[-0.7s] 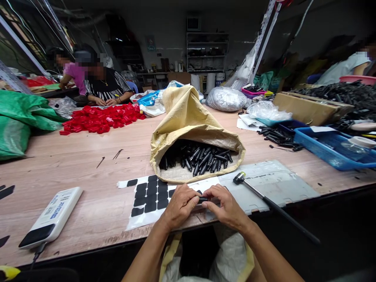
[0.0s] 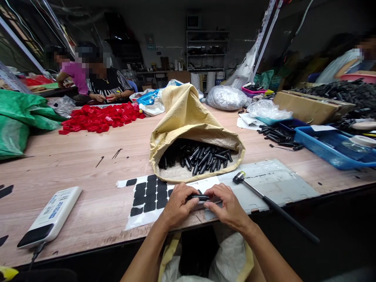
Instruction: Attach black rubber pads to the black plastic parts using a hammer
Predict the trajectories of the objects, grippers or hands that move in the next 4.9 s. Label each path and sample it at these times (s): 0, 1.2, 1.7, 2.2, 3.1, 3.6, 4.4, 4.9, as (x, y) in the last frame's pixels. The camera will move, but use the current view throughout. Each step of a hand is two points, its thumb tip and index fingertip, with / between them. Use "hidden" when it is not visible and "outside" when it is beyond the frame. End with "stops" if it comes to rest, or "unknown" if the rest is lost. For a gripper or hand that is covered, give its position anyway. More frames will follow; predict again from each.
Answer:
small mallet with black handle: (271, 204) (271, 204) (271, 204) (271, 204) (271, 204) (270, 204) (232, 215) (224, 214)
black plastic part: (201, 197) (205, 202) (206, 219) hidden hidden hidden hidden hidden
black plastic part: hidden hidden hidden hidden (175, 168) (191, 196) stops
left hand: (199, 199)/(201, 197) (200, 199)/(199, 206) (205, 220)/(205, 219) (204, 244)/(207, 233) (179, 172)/(180, 164) (191, 198)/(191, 195) (195, 197)/(197, 191) (195, 198)/(198, 192)
right hand: (205, 203)/(206, 198) (203, 207)/(206, 204) (207, 202)/(206, 199) (207, 203)/(206, 201) (206, 204)/(206, 202) (248, 186)/(249, 184) (218, 200)/(210, 187) (212, 201)/(203, 186)

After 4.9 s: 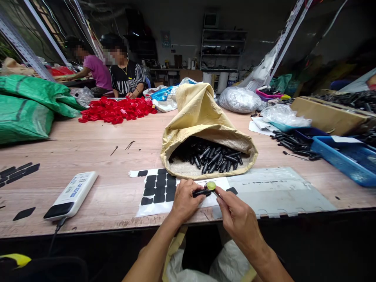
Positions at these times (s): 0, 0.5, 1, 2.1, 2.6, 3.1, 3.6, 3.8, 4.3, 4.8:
small mallet with black handle: (234, 214) (254, 207) (277, 205) stops
black plastic part: (201, 193) (202, 192) (204, 193) (205, 198) (205, 199) (217, 242) hidden hidden hidden hidden
black plastic part: hidden hidden hidden hidden hidden hidden hidden hidden (205, 180) (203, 191)
left hand: (203, 195)/(206, 190) (203, 193)/(206, 190) (202, 187)/(200, 198) (203, 191)/(199, 202) (204, 192)/(198, 203) (215, 241)/(216, 238) (208, 174)/(207, 172) (206, 154)/(202, 153) (205, 179)/(204, 178) (205, 196)/(204, 191)
right hand: (221, 201)/(213, 185) (241, 194)/(235, 182) (243, 188)/(239, 180) (210, 204)/(212, 199) (218, 201)/(218, 197) (219, 200)/(219, 199) (218, 201)/(219, 200) (219, 200)/(220, 200) (220, 200)/(220, 200) (255, 188)/(257, 185)

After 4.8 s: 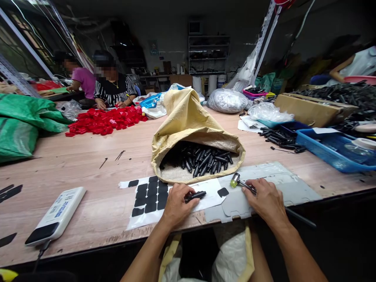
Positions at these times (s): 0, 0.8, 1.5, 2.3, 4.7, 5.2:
small mallet with black handle: (268, 200) (231, 209) (246, 206) (263, 188) stops
left hand: (197, 200)/(196, 195) (197, 201)/(196, 195) (198, 198)/(197, 196) (192, 189)/(193, 203) (170, 141)/(163, 141) (173, 153)/(168, 150)
right hand: (246, 187)/(248, 183) (215, 199)/(207, 188) (227, 193)/(221, 184) (218, 193)/(212, 177) (208, 188)/(203, 189) (205, 191)/(202, 191)

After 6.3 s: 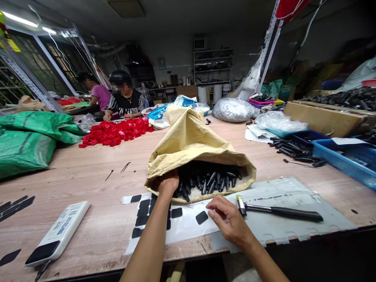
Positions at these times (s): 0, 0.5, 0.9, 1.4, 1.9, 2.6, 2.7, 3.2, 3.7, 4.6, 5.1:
small mallet with black handle: (279, 211) (279, 211) (279, 211) (279, 211) (277, 212) (251, 233) (247, 236) (249, 237) (272, 229) (277, 217) (276, 217)
black plastic part: hidden hidden hidden (183, 184) (203, 214) (203, 218) (202, 218) (203, 218) (201, 218) (203, 218) (213, 267)
right hand: (211, 211)/(208, 211) (210, 211)/(208, 212) (210, 212)/(208, 212) (211, 213)/(208, 212) (261, 208)/(257, 201) (236, 224)/(231, 216) (232, 225)/(226, 216) (233, 227)/(223, 214) (251, 215)/(247, 207) (256, 208)/(254, 202) (256, 208)/(253, 202)

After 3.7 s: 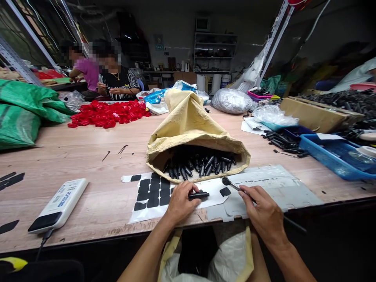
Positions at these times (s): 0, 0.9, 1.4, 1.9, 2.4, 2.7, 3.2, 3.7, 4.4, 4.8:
small mallet with black handle: (260, 203) (264, 195) (263, 195) (264, 195) (264, 195) (264, 195) (247, 205) (236, 215) (263, 202) (263, 198)
black plastic part: (199, 195) (200, 195) (209, 232) hidden hidden hidden hidden hidden hidden hidden
black plastic part: hidden hidden hidden hidden (182, 174) (201, 195) (200, 196) (197, 195) (199, 193) (200, 192)
left hand: (197, 199)/(198, 194) (202, 196)/(201, 198) (209, 236)/(208, 234) (196, 189)/(192, 191) (185, 179)/(182, 180) (199, 199)/(199, 196) (199, 200)/(199, 197) (199, 199)/(199, 197) (200, 194)/(200, 197) (197, 190)/(196, 200)
right hand: (243, 192)/(240, 186) (246, 188)/(245, 184) (246, 188)/(245, 184) (246, 188)/(244, 184) (246, 188)/(245, 184) (246, 188)/(244, 183) (234, 197)/(228, 189) (226, 204)/(214, 193) (246, 191)/(239, 184) (245, 190)/(240, 184)

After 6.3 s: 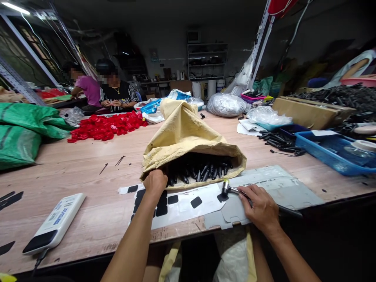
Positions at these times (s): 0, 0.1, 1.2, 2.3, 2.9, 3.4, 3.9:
small mallet with black handle: (261, 202) (260, 201) (234, 215) (260, 201) stops
black plastic part: hidden hidden (196, 203) (196, 201) (197, 199) (214, 256) hidden
left hand: (163, 174)/(163, 175) (165, 172)/(165, 173) (196, 208)/(197, 203) (198, 200)/(198, 203) (196, 196)/(195, 207) (215, 265)/(214, 258) (169, 178)/(169, 177)
right hand: (242, 194)/(239, 189) (242, 194)/(239, 189) (220, 206)/(212, 196) (241, 194)/(237, 190) stops

